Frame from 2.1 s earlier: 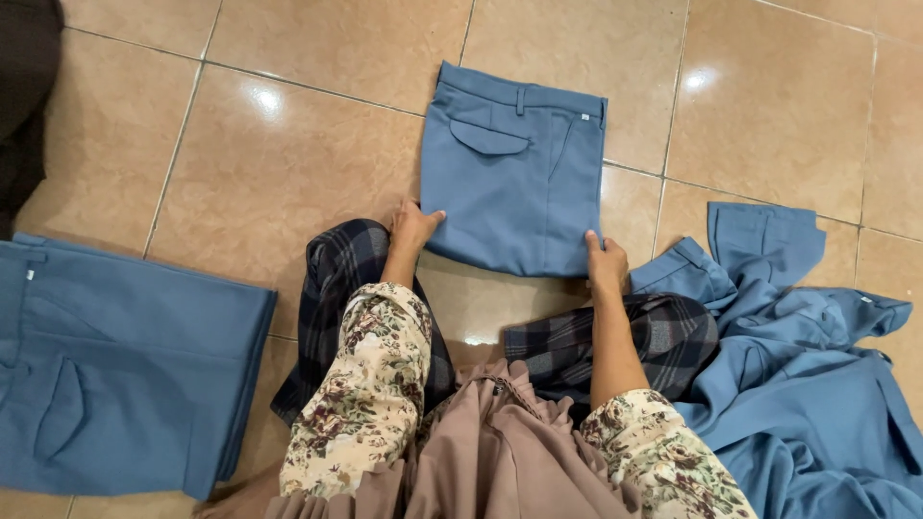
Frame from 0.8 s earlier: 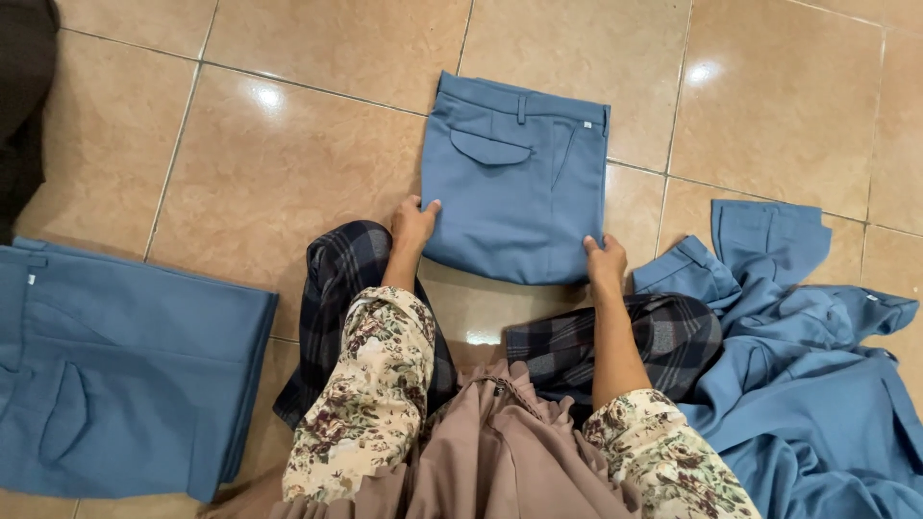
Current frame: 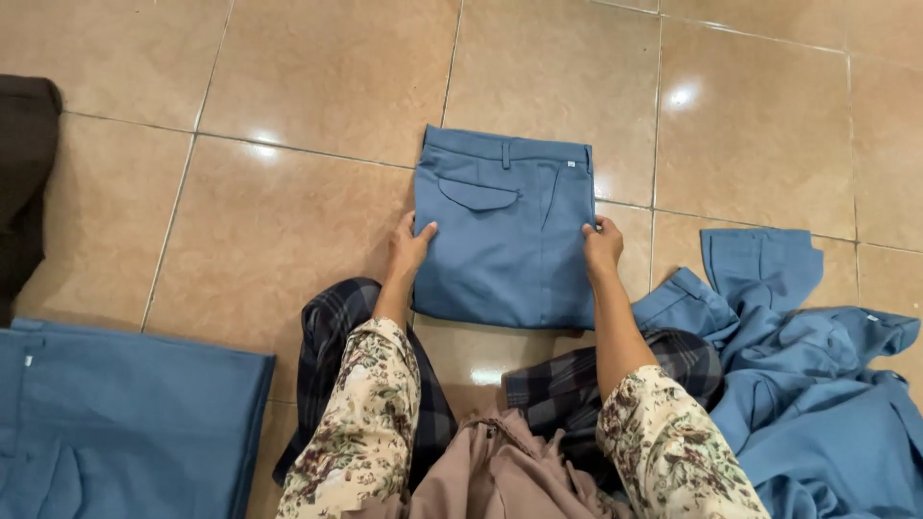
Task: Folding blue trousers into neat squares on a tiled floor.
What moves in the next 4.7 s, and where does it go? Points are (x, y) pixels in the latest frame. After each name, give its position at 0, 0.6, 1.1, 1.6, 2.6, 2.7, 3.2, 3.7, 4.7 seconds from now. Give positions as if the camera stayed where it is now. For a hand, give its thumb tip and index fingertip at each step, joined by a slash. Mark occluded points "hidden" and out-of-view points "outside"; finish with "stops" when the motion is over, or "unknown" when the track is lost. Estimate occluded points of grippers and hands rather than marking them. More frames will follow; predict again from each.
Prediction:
folded blue trousers: (505, 229) (507, 204) (506, 201) (504, 203) (500, 205) (498, 209) (503, 218) (514, 214) (501, 213)
left hand: (433, 224)/(418, 212) (435, 256)/(413, 252) (427, 245)/(408, 236) (411, 237)/(403, 233) (407, 244)/(408, 237) (406, 244)/(407, 239) (422, 229)/(405, 244) (432, 238)/(415, 242) (507, 250)/(509, 219)
right hand: (585, 225)/(591, 217) (589, 239)/(602, 236) (584, 268)/(594, 264) (581, 258)/(592, 248) (579, 230)/(583, 231) (578, 226)/(584, 226) (579, 195)/(593, 192) (602, 183)/(610, 185) (513, 240)/(522, 212)

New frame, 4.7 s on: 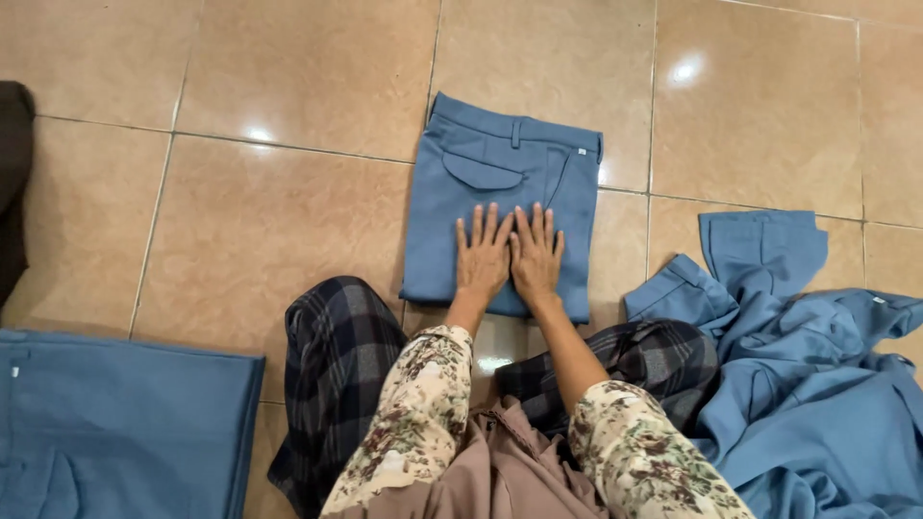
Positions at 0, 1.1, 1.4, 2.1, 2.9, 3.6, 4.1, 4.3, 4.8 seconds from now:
folded blue trousers: (502, 211) (502, 211) (499, 214) (502, 210) (372, 192) (7, 444) (122, 445) (117, 448) (112, 419)
left hand: (509, 245)/(510, 214) (438, 242)/(417, 216) (440, 227)/(402, 211) (443, 220)/(426, 216) (300, 205)/(277, 200) outside outside outside (129, 399)/(60, 412)
right hand: (514, 235)/(523, 206) (526, 241)/(535, 217) (557, 248)/(582, 231) (557, 247)/(570, 247) (440, 185)/(455, 180) (66, 349)/(82, 323) (206, 363)/(196, 349) (195, 365)/(181, 346) (171, 344)/(143, 307)

